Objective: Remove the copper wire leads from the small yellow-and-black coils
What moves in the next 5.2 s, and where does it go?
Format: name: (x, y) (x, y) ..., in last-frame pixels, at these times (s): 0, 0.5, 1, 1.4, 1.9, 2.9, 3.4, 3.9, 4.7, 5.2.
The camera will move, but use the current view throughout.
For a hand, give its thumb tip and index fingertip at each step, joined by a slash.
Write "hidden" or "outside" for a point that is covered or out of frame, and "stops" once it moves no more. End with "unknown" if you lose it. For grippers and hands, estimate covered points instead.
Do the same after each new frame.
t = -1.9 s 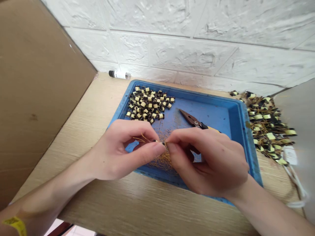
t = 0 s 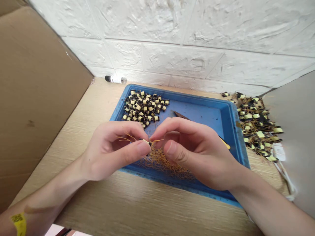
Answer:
small yellow-and-black coil: (147, 144) (153, 153) (154, 158) (155, 152) (154, 140) (150, 150) (152, 145) (152, 128) (145, 132) (146, 135)
left hand: (150, 144)/(145, 153) (155, 154)/(151, 162) (156, 159)/(148, 167) (156, 154)/(150, 161) (159, 143)/(151, 150) (159, 139)/(151, 151) (151, 126)/(145, 154) (155, 130)/(155, 129) (146, 130)/(144, 138) (148, 132)/(145, 140)
right hand: (153, 147)/(153, 144) (155, 150)/(163, 156) (159, 148)/(169, 155) (158, 134)/(163, 135) (158, 141)/(161, 147) (151, 149)/(144, 137) (151, 146)/(150, 141) (157, 131)/(156, 131) (161, 145)/(161, 137) (162, 130)/(166, 141)

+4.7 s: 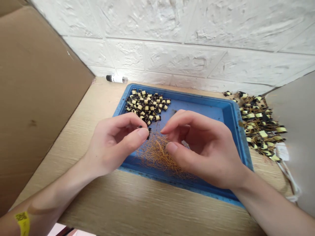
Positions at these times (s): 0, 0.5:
right hand: (164, 145)/(164, 137) (164, 130)/(168, 141)

